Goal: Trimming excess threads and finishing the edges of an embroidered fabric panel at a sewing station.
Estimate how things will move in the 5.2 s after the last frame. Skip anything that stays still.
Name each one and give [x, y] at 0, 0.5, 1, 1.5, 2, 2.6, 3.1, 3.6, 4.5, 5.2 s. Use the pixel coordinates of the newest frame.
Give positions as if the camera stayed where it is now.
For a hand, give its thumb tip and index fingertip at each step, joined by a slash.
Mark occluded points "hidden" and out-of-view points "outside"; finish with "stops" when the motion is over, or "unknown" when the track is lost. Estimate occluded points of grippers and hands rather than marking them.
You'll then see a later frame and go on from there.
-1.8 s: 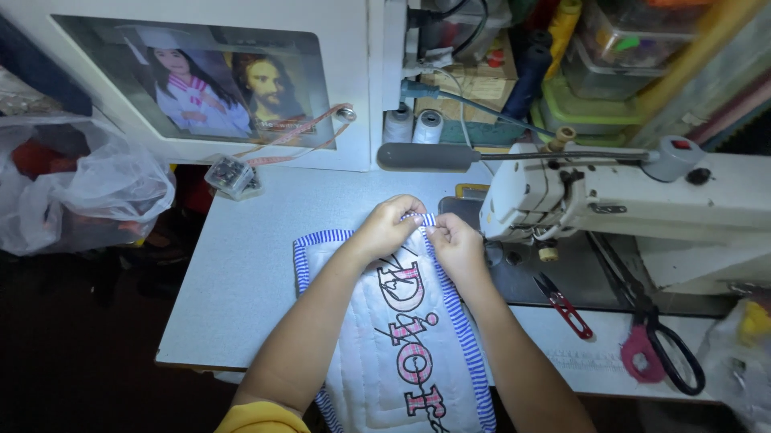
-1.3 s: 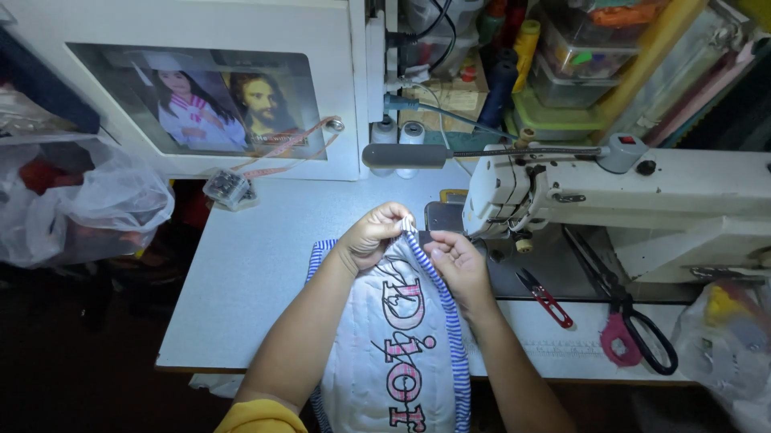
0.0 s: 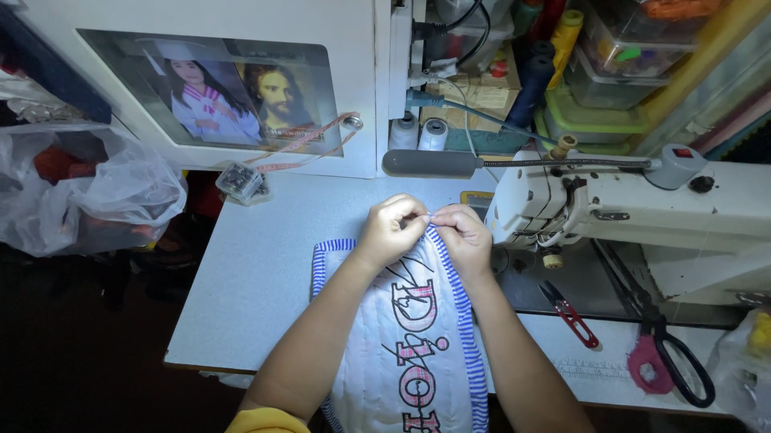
white Dior fabric panel with blue striped trim: [404, 331] [402, 331] [403, 330] [404, 333] [403, 330] [405, 330] [403, 329] [403, 330] [327, 332] [349, 282]
left hand: [421, 216]/[427, 217] [420, 219]/[424, 206] [421, 223]/[431, 218] [422, 225]/[428, 211] [435, 235]/[436, 228] [426, 222]/[435, 223] [424, 224]/[432, 223] [429, 231]/[435, 229] [359, 307]/[383, 256] [441, 337]/[456, 292]
right hand: [438, 223]/[431, 220] [432, 223]/[433, 217] [436, 223]/[432, 220] [438, 225]/[430, 215] [438, 231]/[436, 220] [442, 225]/[436, 213] [437, 229]/[434, 215] [447, 224]/[435, 211] [485, 312]/[477, 307] [492, 358]/[490, 340]

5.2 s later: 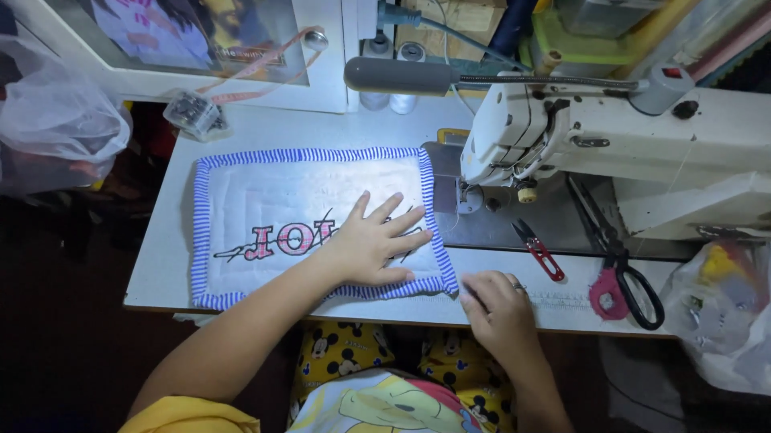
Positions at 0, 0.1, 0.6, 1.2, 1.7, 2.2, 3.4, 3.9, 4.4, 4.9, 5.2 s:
red thread snips: [538, 250] [538, 250] [538, 250] [539, 245] [491, 303] [476, 294] [472, 298] [467, 296] [476, 280] [504, 288] [467, 278]
left hand: [415, 277]/[431, 233] [414, 277]/[430, 232] [427, 281]/[435, 241] [452, 275]/[457, 273] [445, 253]/[451, 272] [452, 251]/[467, 250] [438, 319]/[440, 286] [438, 319]/[444, 284] [432, 309]/[431, 318] [442, 275]/[428, 267] [444, 263]/[429, 268]
right hand: [465, 296]/[463, 279] [462, 299]/[460, 272] [464, 279]/[464, 279] [526, 262]/[534, 240] [477, 314]/[476, 292] [472, 298]/[476, 287] [487, 289]/[477, 287] [481, 288]/[469, 281] [479, 288]/[475, 273] [497, 295]/[493, 272] [470, 283]/[460, 270]

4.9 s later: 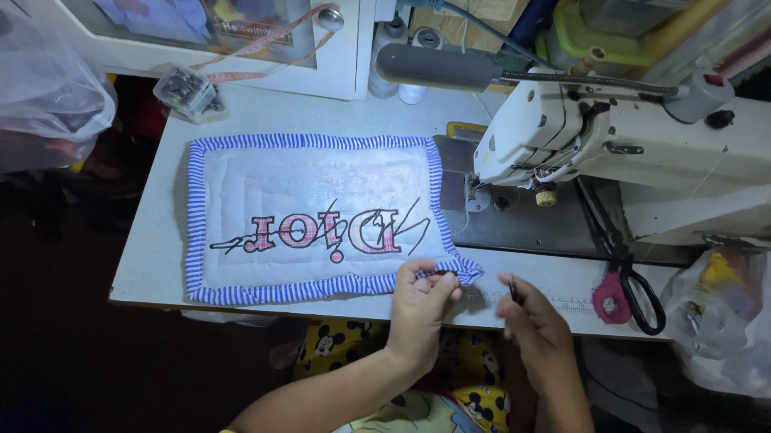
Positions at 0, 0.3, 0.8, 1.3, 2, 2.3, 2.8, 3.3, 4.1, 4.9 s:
white Dior fabric panel with blue striped trim: [318, 216] [316, 218] [319, 218] [327, 222] [331, 222] stops
red thread snips: [516, 295] [478, 282] [481, 282] [478, 283] hidden hidden hidden [488, 276] [506, 282] [494, 285]
left hand: [451, 278]/[436, 269] [453, 266]/[437, 270] [451, 275]/[432, 280] [455, 285]/[435, 285] [455, 290]/[435, 286] [457, 289]/[438, 283] [460, 292]/[444, 286] [457, 282]/[439, 284] [456, 296]/[452, 284] [452, 277]/[449, 254]
right hand: [507, 301]/[501, 276] [479, 287]/[467, 272] [476, 288]/[493, 307] [476, 288]/[485, 311] [474, 286]/[470, 306] [475, 287]/[465, 306] [472, 285]/[476, 310] [469, 281]/[468, 274] [487, 279]/[480, 270] [488, 290]/[479, 276]

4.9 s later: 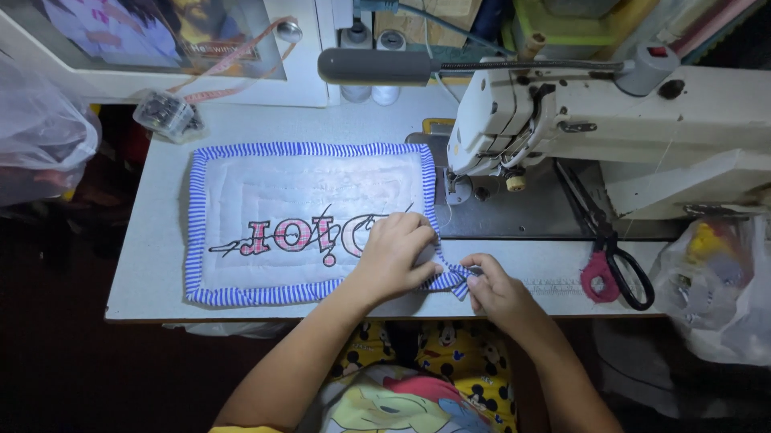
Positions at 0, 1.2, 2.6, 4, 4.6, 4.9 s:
red thread snips: [477, 272] [461, 277] [543, 256] stops
left hand: [436, 268]/[431, 246] [433, 270]/[430, 247] [438, 276]/[436, 280] [451, 260]/[469, 259] [449, 270]/[457, 248] [446, 269]/[455, 249]
right hand: [472, 278]/[463, 265] [461, 279]/[458, 270] [464, 282]/[464, 255] [480, 277]/[475, 259] [458, 286]/[461, 261] [454, 282]/[460, 262]

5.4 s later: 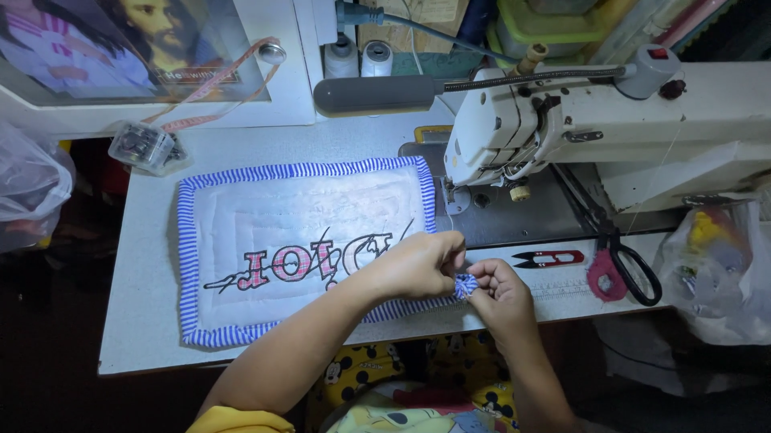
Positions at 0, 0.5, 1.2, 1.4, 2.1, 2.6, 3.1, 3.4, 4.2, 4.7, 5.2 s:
left hand: [445, 286]/[457, 269] [447, 288]/[458, 276] [460, 293]/[466, 272] [460, 289]/[465, 270] [450, 277]/[452, 280] [454, 277]/[452, 280] [454, 285]/[466, 273] [462, 287]/[458, 248] [460, 302]/[454, 308] [457, 302]/[453, 304] [453, 291]/[447, 288]
right hand: [468, 287]/[470, 271] [470, 288]/[464, 274] [477, 292]/[469, 274] [464, 299]/[469, 276] [473, 291]/[469, 294] [468, 293]/[469, 290] [479, 296]/[476, 289] [470, 298]/[469, 297] [471, 303]/[474, 307] stops

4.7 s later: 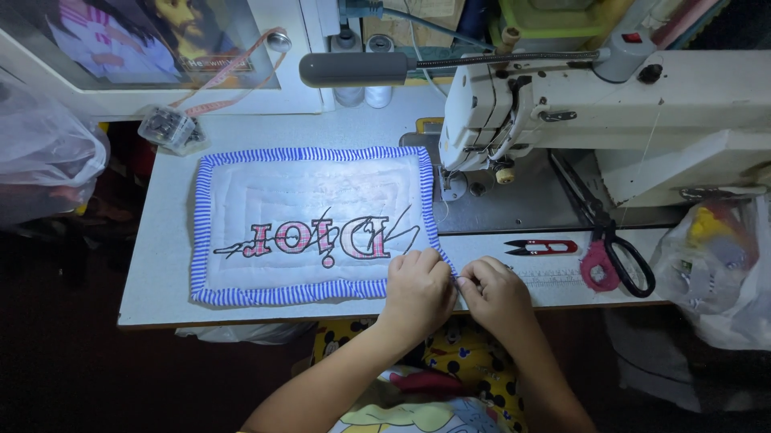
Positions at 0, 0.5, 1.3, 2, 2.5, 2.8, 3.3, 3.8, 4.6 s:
red thread snips: [542, 247] [542, 247] [519, 275] [488, 277] [485, 279] [479, 272] [482, 273] [532, 270] [532, 271]
left hand: [446, 279]/[442, 280] [444, 270]/[438, 267] [450, 259]/[451, 253] [451, 253]/[464, 256] [456, 254]/[463, 258] [456, 258]/[465, 261] [451, 266]/[476, 252] [445, 263]/[472, 247] [449, 266]/[472, 247]
right hand: [463, 280]/[463, 285] [460, 281]/[460, 285] [521, 281]/[514, 258] [480, 281]/[489, 267] [481, 283]/[488, 271] [475, 278]/[482, 265] [480, 277]/[481, 266] [517, 272]/[536, 247] [457, 275]/[465, 259]

